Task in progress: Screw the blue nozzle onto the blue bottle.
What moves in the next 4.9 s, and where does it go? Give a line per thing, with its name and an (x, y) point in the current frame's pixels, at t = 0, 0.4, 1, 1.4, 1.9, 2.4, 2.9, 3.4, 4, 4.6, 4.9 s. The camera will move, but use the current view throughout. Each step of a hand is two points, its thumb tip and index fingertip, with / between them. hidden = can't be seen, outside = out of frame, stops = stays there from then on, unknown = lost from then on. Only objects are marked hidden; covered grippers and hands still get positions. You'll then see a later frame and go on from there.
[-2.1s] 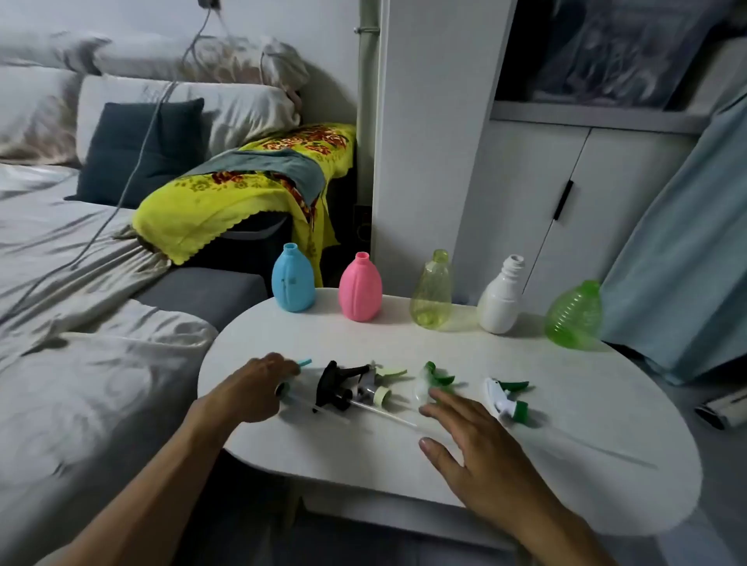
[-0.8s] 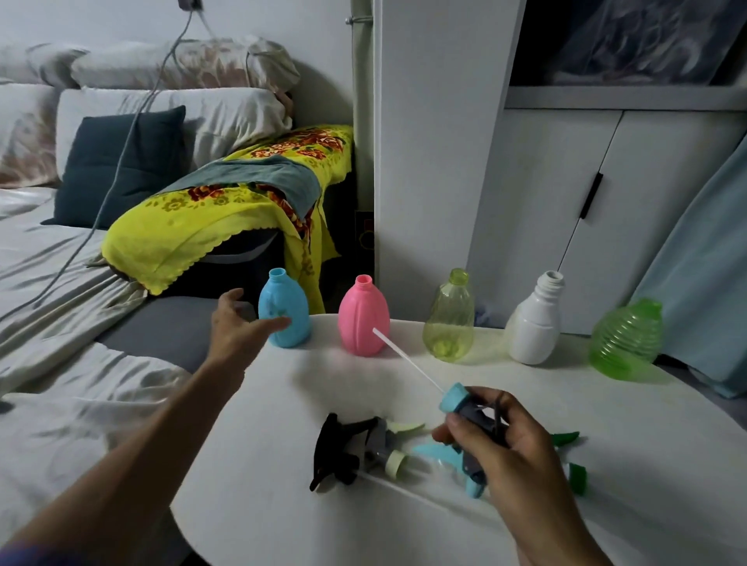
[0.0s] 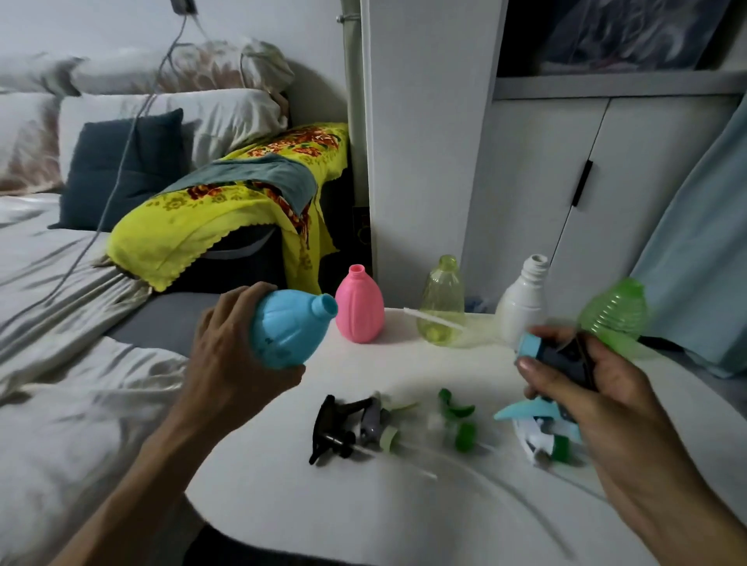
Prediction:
blue bottle: (287, 328) (301, 376) (371, 395) (387, 400) (385, 406) (379, 410) (375, 395) (430, 421) (433, 424) (444, 446) (442, 475)
blue and gray spray nozzle: (559, 371) (563, 414) (488, 410) (504, 412) (503, 449) (494, 451) (493, 393) (508, 355) (502, 338) (460, 325) (465, 325)
left hand: (303, 378)/(273, 298) (304, 426)/(296, 336) (371, 455)/(367, 350) (385, 460)/(381, 352) (383, 462)/(383, 359) (379, 470)/(387, 362) (377, 433)/(372, 350) (462, 486)/(419, 376) (486, 491)/(438, 384) (484, 497)/(460, 400) (463, 517)/(471, 434)
right hand: (525, 375)/(524, 339) (534, 427)/(515, 375) (454, 431)/(465, 400) (463, 431)/(474, 385) (497, 395)/(465, 396) (482, 460)/(451, 405) (482, 392)/(455, 463) (475, 387)/(458, 336) (476, 371)/(459, 350) (482, 380)/(484, 359) (484, 369)/(445, 347)

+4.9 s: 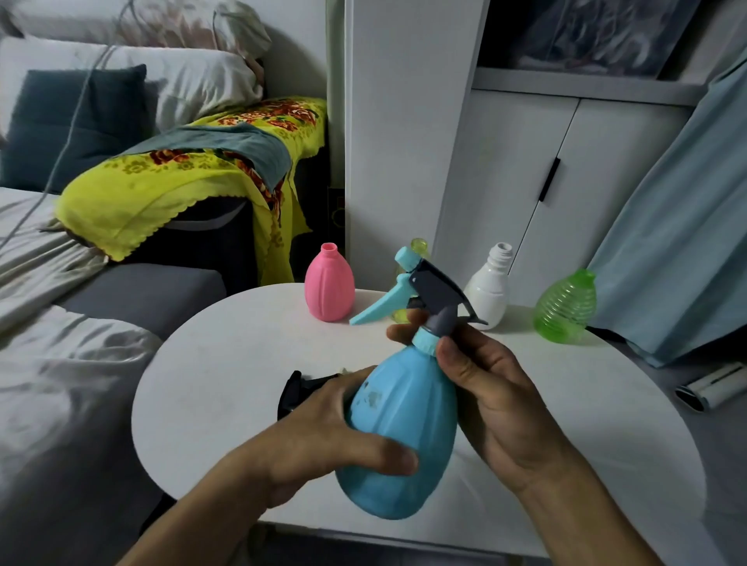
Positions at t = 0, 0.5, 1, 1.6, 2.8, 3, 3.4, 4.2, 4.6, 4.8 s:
blue bottle: (399, 429) (416, 439) (423, 437) (413, 407) (429, 380) (429, 376) (422, 386) (397, 401) (251, 288) (239, 278)
blue and gray spray nozzle: (427, 292) (488, 323) (505, 320) (493, 325) (542, 322) (548, 319) (541, 317) (449, 334) (247, 212) (229, 214)
left hand: (416, 463)/(428, 395) (429, 494)/(432, 371) (436, 482)/(438, 384) (446, 470)/(415, 363) (404, 397)/(405, 339) (423, 412)/(395, 336) (399, 374)/(395, 348) (444, 450)/(402, 346) (284, 298)/(236, 251) (265, 284)/(224, 251)
right hand: (441, 331)/(408, 314) (439, 329)/(436, 361) (444, 330)/(478, 377) (432, 322)/(442, 362) (499, 299)/(507, 342) (503, 295)/(510, 343) (496, 301)/(503, 348) (369, 345)/(401, 339) (338, 383)/(339, 369) (335, 408)/(339, 412)

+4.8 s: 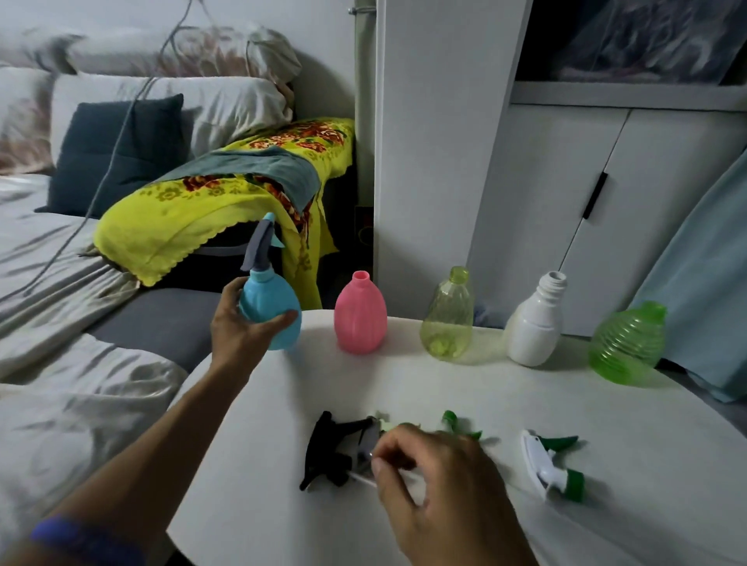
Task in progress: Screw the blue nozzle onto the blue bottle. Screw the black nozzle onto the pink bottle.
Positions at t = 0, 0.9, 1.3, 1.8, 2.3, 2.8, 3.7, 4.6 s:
pink bottle: (361, 314) (361, 314) (361, 314) (361, 314) (370, 314) (346, 387) (374, 414) (374, 446)
black spray nozzle: (327, 449) (327, 449) (323, 470) (568, 334) (614, 344) (638, 325) (497, 344) (476, 439)
left hand: (296, 316)/(256, 282) (292, 381)/(244, 334) (273, 400)/(259, 368) (373, 320)/(328, 289) (396, 333)/(350, 293) (370, 453)/(338, 350) (387, 489)/(365, 371) (390, 518)/(387, 390)
right hand: (376, 473)/(381, 477) (334, 470)/(341, 424) (340, 493)/(324, 462) (550, 362)/(561, 313) (609, 364)/(620, 314) (610, 346)/(678, 303) (479, 386)/(521, 333) (451, 459)/(434, 409)

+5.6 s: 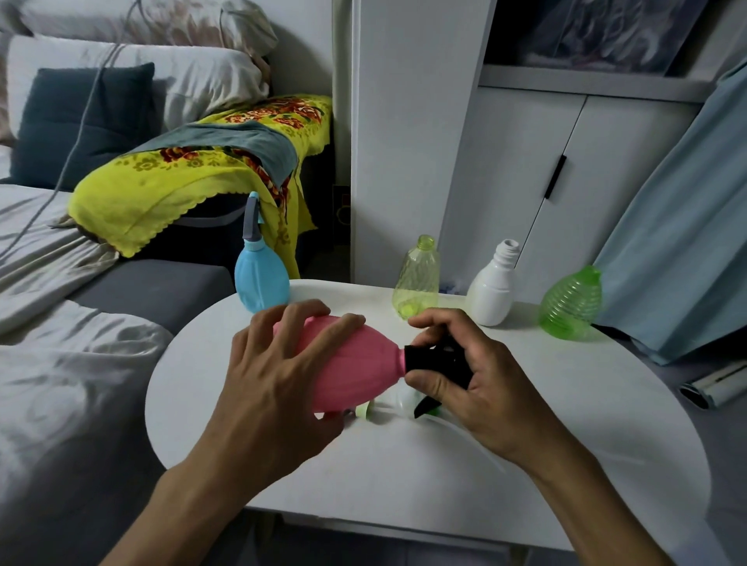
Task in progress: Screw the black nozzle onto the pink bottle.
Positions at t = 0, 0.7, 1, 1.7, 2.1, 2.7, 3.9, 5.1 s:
pink bottle: (341, 363) (343, 364) (337, 361) (351, 347) (382, 365) (400, 388) (387, 361) (409, 410)
black spray nozzle: (440, 365) (450, 401) (439, 340) (452, 317) (467, 292) (465, 315) (463, 277) (479, 316)
left hand: (350, 421)/(347, 320) (347, 411)/(357, 319) (349, 409)/(348, 314) (376, 395)/(352, 310) (426, 421)/(372, 315) (441, 449)/(399, 344) (418, 432)/(384, 314) (427, 470)/(409, 350)
right hand: (407, 373)/(409, 326) (463, 363)/(405, 348) (431, 359)/(394, 352) (424, 327)/(393, 317) (429, 325)/(410, 299) (410, 334)/(436, 317) (455, 319)/(436, 300) (436, 315)/(454, 358)

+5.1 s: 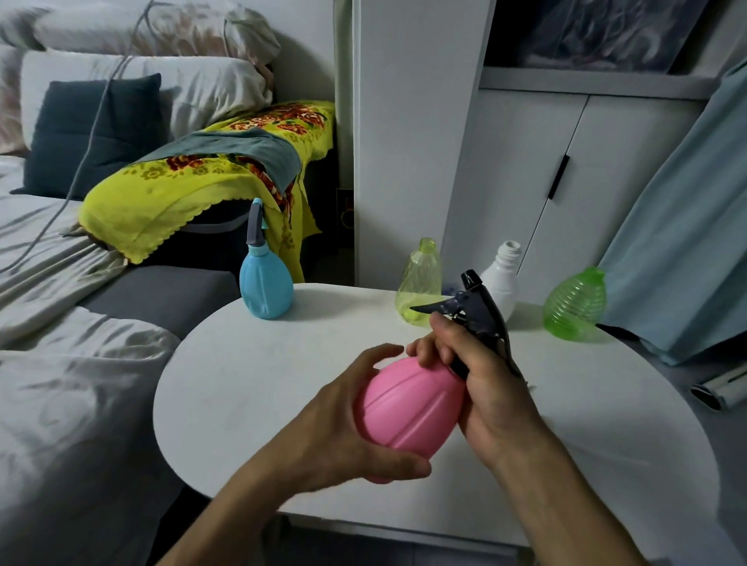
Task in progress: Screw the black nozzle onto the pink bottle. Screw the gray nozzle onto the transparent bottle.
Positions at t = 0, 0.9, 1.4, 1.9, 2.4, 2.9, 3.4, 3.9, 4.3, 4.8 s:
pink bottle: (409, 412) (420, 403) (357, 327) (345, 283) stops
black spray nozzle: (476, 319) (494, 319) (385, 258) (356, 231) (347, 233) stops
transparent yellowish bottle: (419, 284) (419, 284) (419, 284) (419, 284) (419, 284) (419, 284) (419, 284) (432, 269) (341, 331) (321, 343)
gray and pale green spray nozzle: hidden hidden (353, 404) (353, 404) (353, 404) (360, 379) (572, 274) (677, 249) (642, 261) (544, 268)
left hand: (427, 472)/(409, 353) (447, 458)/(419, 351) (387, 357)/(346, 286) (360, 298)/(335, 256) (362, 302)/(334, 261) (331, 320)/(312, 288) (431, 296)/(384, 249) (453, 288)/(423, 247) (339, 373)/(326, 305) (313, 385)/(302, 316)
right hand: (435, 318)/(453, 361) (451, 311)/(458, 351) (384, 354)/(397, 317) (443, 335)/(442, 328) (366, 464)/(371, 435) (371, 383)/(375, 371) (557, 297)/(561, 277) (654, 265)/(646, 250) (600, 280)/(602, 254) (510, 292)/(506, 266)

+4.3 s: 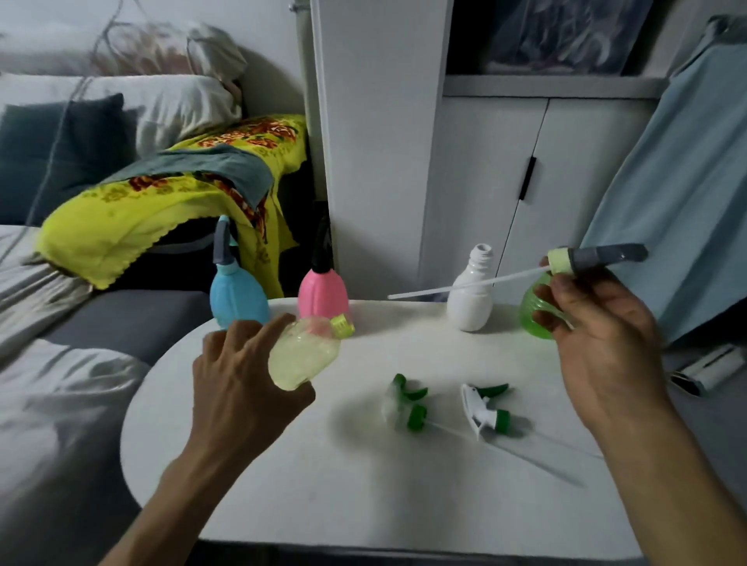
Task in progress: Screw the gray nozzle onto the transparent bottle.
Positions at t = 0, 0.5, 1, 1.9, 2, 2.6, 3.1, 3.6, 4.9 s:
transparent yellowish bottle: (303, 352) (284, 366) (319, 366) (324, 368) (322, 369) (316, 378) (320, 393) (323, 397) (329, 383)
gray and pale green spray nozzle: (593, 257) (500, 271) (412, 316) (425, 339) (425, 338) (412, 368) (418, 370) stops
left hand: (304, 397)/(285, 326) (279, 411)/(262, 340) (317, 411)/(299, 338) (313, 411)/(301, 335) (312, 411)/(302, 334) (307, 417)/(306, 340) (323, 433)/(319, 352) (322, 441)/(324, 355) (320, 426)/(316, 346)
right hand: (552, 280)/(552, 254) (464, 300)/(459, 273) (379, 349)/(376, 328) (398, 330)/(373, 359) (394, 330)/(378, 370) (370, 389)/(376, 366) (384, 401)/(378, 362) (387, 405)/(384, 363) (371, 388)/(383, 354)

